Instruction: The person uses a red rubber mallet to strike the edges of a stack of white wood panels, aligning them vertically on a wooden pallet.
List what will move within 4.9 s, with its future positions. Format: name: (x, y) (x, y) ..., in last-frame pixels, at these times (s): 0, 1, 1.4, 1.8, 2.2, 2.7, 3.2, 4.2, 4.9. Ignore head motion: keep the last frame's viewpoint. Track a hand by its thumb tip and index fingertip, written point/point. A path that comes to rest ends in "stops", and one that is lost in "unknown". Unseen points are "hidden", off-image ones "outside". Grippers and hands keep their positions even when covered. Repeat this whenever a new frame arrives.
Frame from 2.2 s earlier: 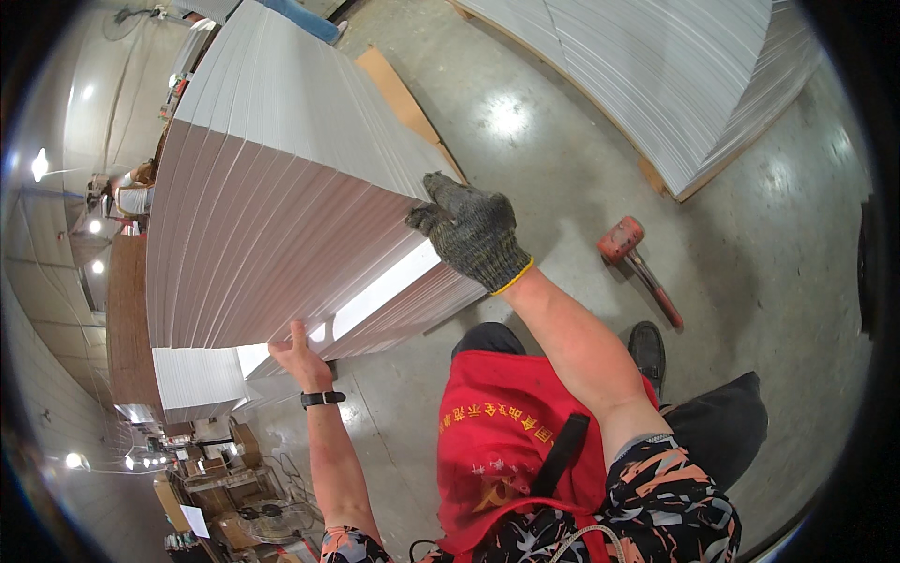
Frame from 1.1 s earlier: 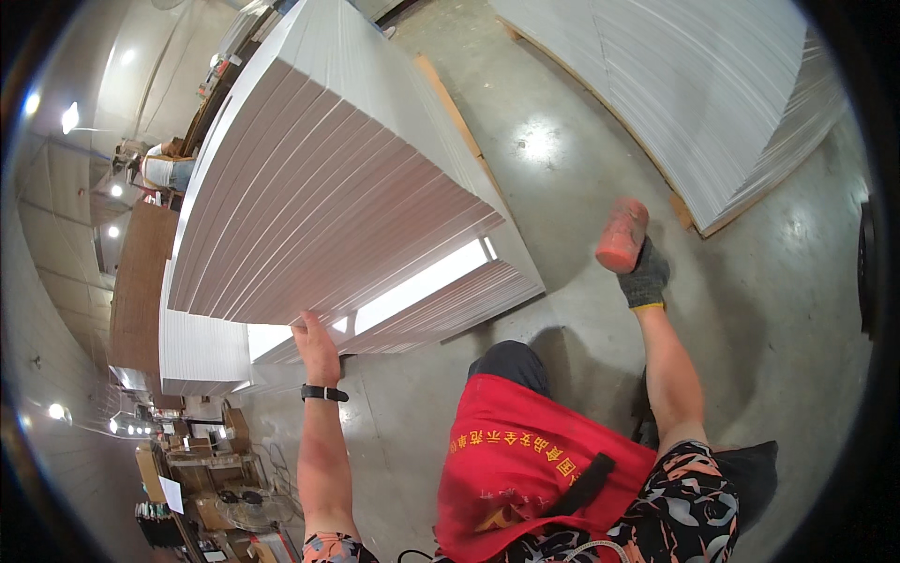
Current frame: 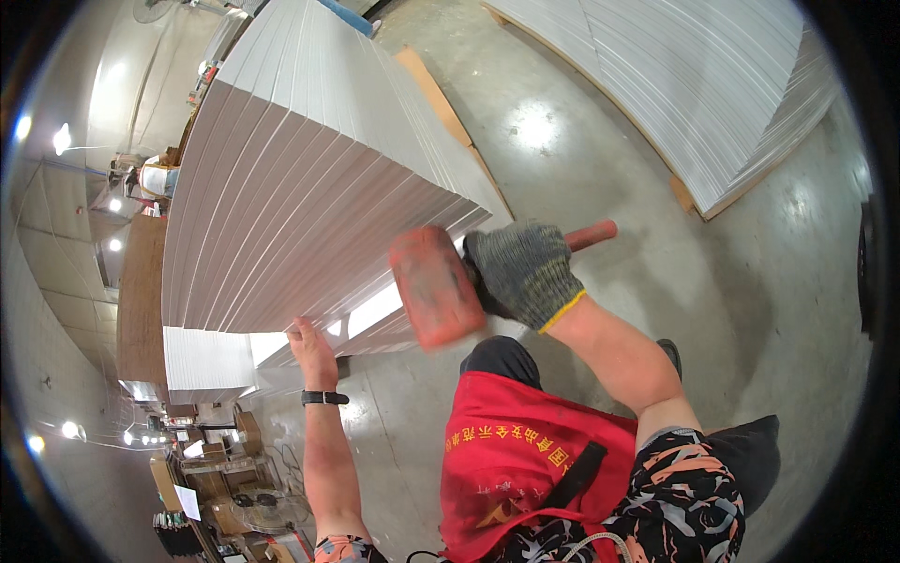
red rubber mallet: (437, 287) (426, 291) (416, 283) (413, 309) (415, 291) (455, 311) (455, 289) (429, 291) (443, 262)
left hand: (293, 318)/(305, 319) (295, 318)/(307, 318) (293, 318)/(306, 315) (292, 318)/(306, 319) (295, 318)/(304, 316) (317, 307)/(309, 305) (326, 301)/(316, 298) (321, 305)/(318, 305) (319, 306)/(319, 305)
right hand: (470, 270)/(485, 262) (466, 274)/(479, 262) (454, 272)/(471, 263) (451, 277)/(468, 268) (455, 274)/(470, 264) (492, 295)/(503, 274) (501, 307)/(497, 283) (471, 279)/(468, 258) (475, 279)/(473, 248)

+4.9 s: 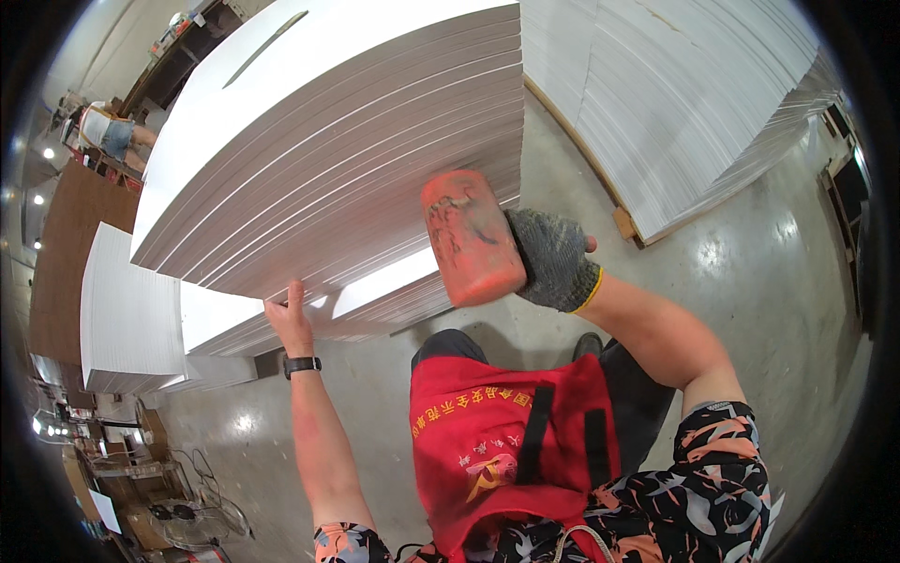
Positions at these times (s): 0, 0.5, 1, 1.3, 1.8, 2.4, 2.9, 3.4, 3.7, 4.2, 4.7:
red rubber mallet: (472, 239) (480, 223) (489, 222) (505, 209) (473, 233) (515, 207) (500, 200) (463, 241) (487, 221) (459, 253) (459, 225)
right hand: (483, 262)/(484, 235) (490, 258)/(485, 218) (487, 253)/(484, 220) (483, 250)/(485, 208) (478, 269)/(475, 232) (484, 242)/(487, 201) (485, 243)/(487, 205) (470, 275)/(463, 236) (471, 259)/(468, 223) (464, 280)/(450, 242) (468, 266)/(458, 228)

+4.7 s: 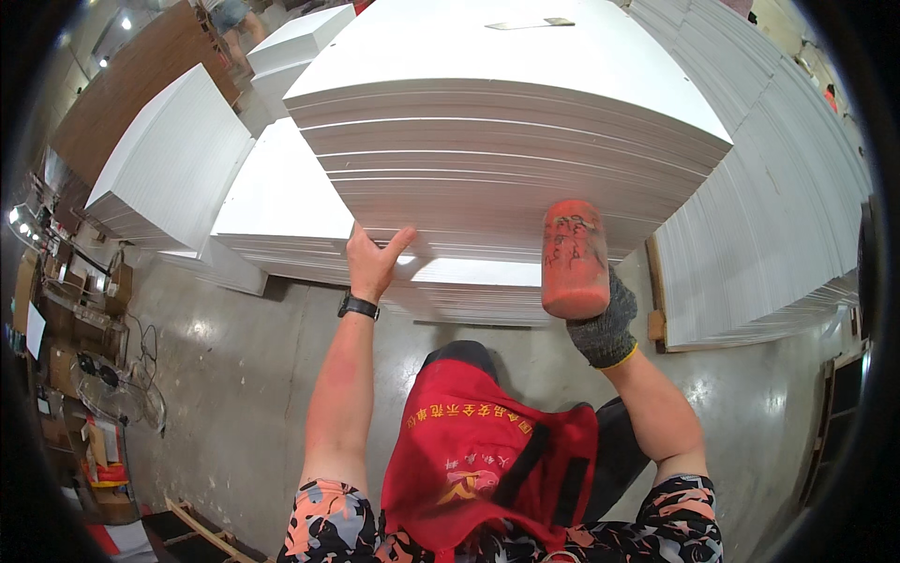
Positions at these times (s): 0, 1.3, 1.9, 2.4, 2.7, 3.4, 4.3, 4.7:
red rubber mallet: (575, 260) (561, 267) (552, 264) (534, 287) (560, 278) (546, 266) (599, 245) (614, 240)
right hand: (565, 297)/(574, 262) (549, 299)/(562, 261) (548, 302)/(558, 265) (538, 314)/(543, 283) (544, 302)/(556, 265) (537, 301)/(554, 265) (566, 273)/(582, 242) (606, 268)/(597, 237)

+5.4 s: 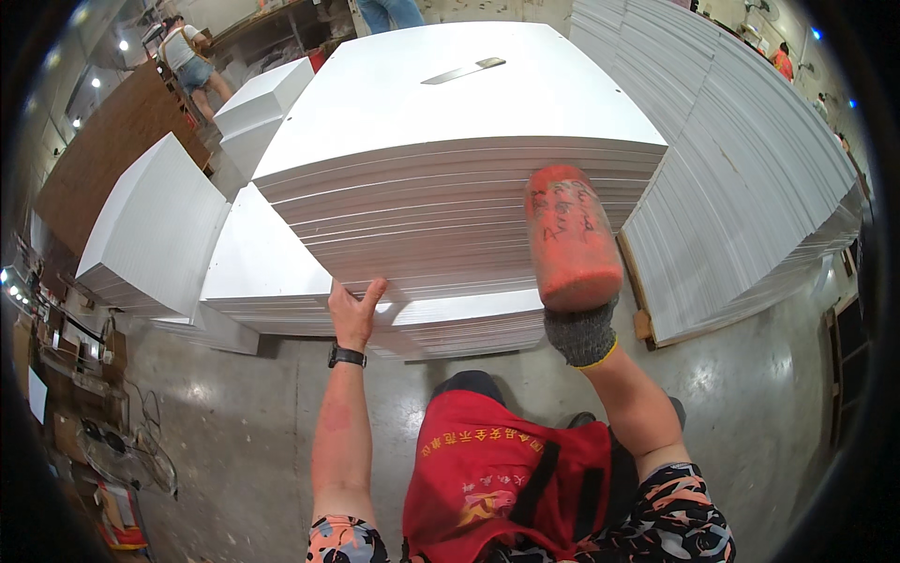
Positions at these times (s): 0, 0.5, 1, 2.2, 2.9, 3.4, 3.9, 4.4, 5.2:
red rubber mallet: (574, 239) (587, 238) (586, 217) (578, 204) (553, 251) (467, 300) (468, 291) (447, 335) (431, 315)
right hand: (542, 284)/(552, 253) (546, 287)/(559, 261) (543, 273)/(553, 246) (547, 269)/(538, 238) (524, 310)/(530, 270) (479, 330)/(475, 289) (488, 322)/(487, 286) (476, 346)/(476, 325) (459, 341)/(462, 316)

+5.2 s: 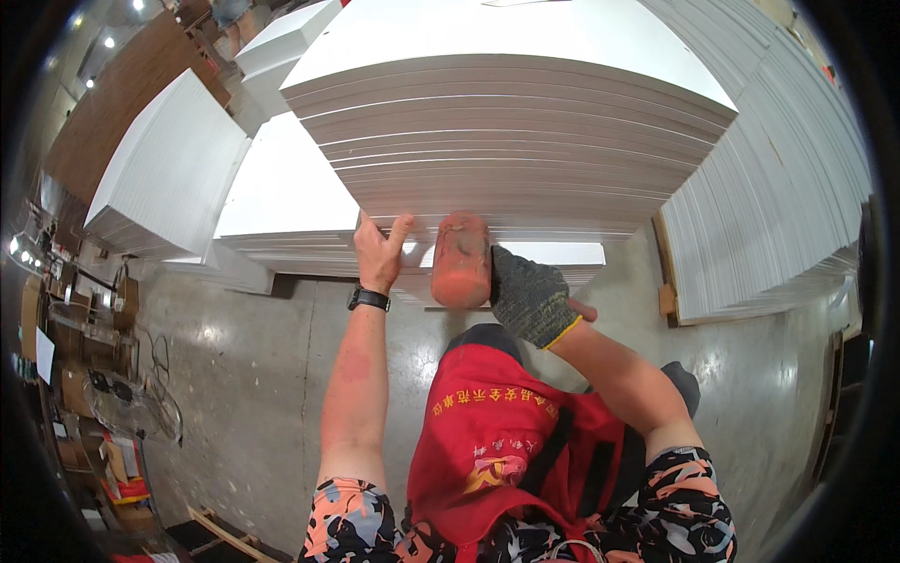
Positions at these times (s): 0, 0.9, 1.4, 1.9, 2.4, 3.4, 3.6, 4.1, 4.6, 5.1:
red rubber mallet: (461, 262) (710, 248) (662, 224) (660, 214) (653, 213) (646, 209) (654, 207) (636, 212) (641, 204) (659, 206)
left hand: (410, 216)/(388, 209) (393, 227)/(371, 213) (381, 229)/(362, 216) (382, 227)/(364, 212) (374, 224)/(357, 215) (363, 226)/(350, 217) (371, 227)/(351, 213) (368, 226)/(349, 217) (354, 235)/(345, 215) (361, 229)/(348, 218)
right hand: (489, 292)/(495, 265) (686, 282)/(677, 274) (646, 259)/(640, 259) (644, 255)/(635, 252) (638, 258)/(636, 258) (640, 251)/(634, 244) (639, 248)/(633, 246) (629, 257)/(626, 248) (631, 252)/(630, 240) (643, 245)/(640, 247)

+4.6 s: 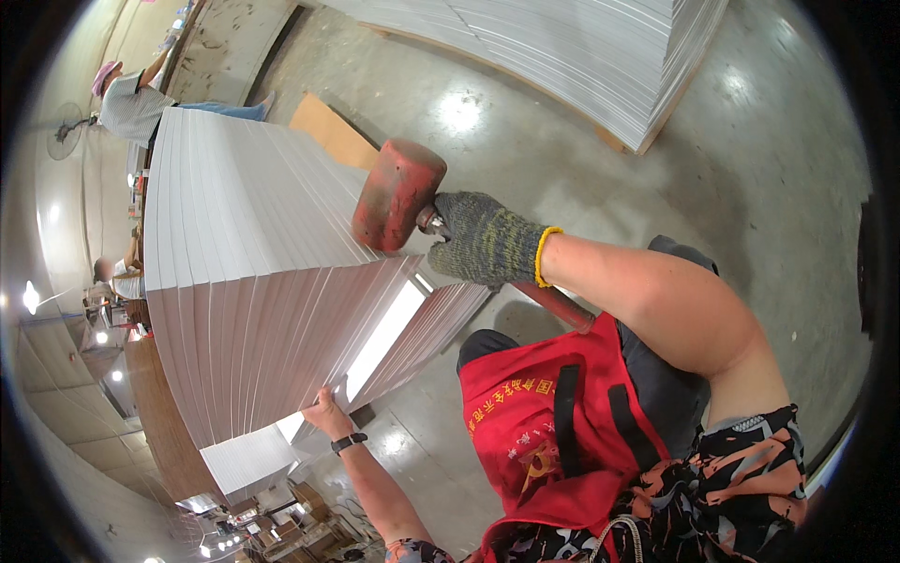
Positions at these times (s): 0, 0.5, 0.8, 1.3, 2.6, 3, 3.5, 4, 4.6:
red rubber mallet: (398, 196) (413, 172) (430, 169) (432, 164) (461, 198) (361, 254) (363, 238) (300, 276) (397, 209)
left hand: (324, 388)/(310, 381) (320, 386)/(310, 385) (323, 384)/(311, 382) (342, 388)/(324, 385) (136, 257)/(142, 205) (143, 260)/(147, 210) (146, 266)/(148, 215) (147, 260)/(155, 212) (137, 255)/(150, 211)
right hand: (434, 259)/(434, 232) (434, 240)/(446, 231) (448, 236)/(464, 230) (451, 231)/(461, 221) (458, 249)/(476, 246) (364, 315)/(387, 291) (354, 305)/(363, 295) (305, 328)/(324, 316) (406, 269)/(416, 250)

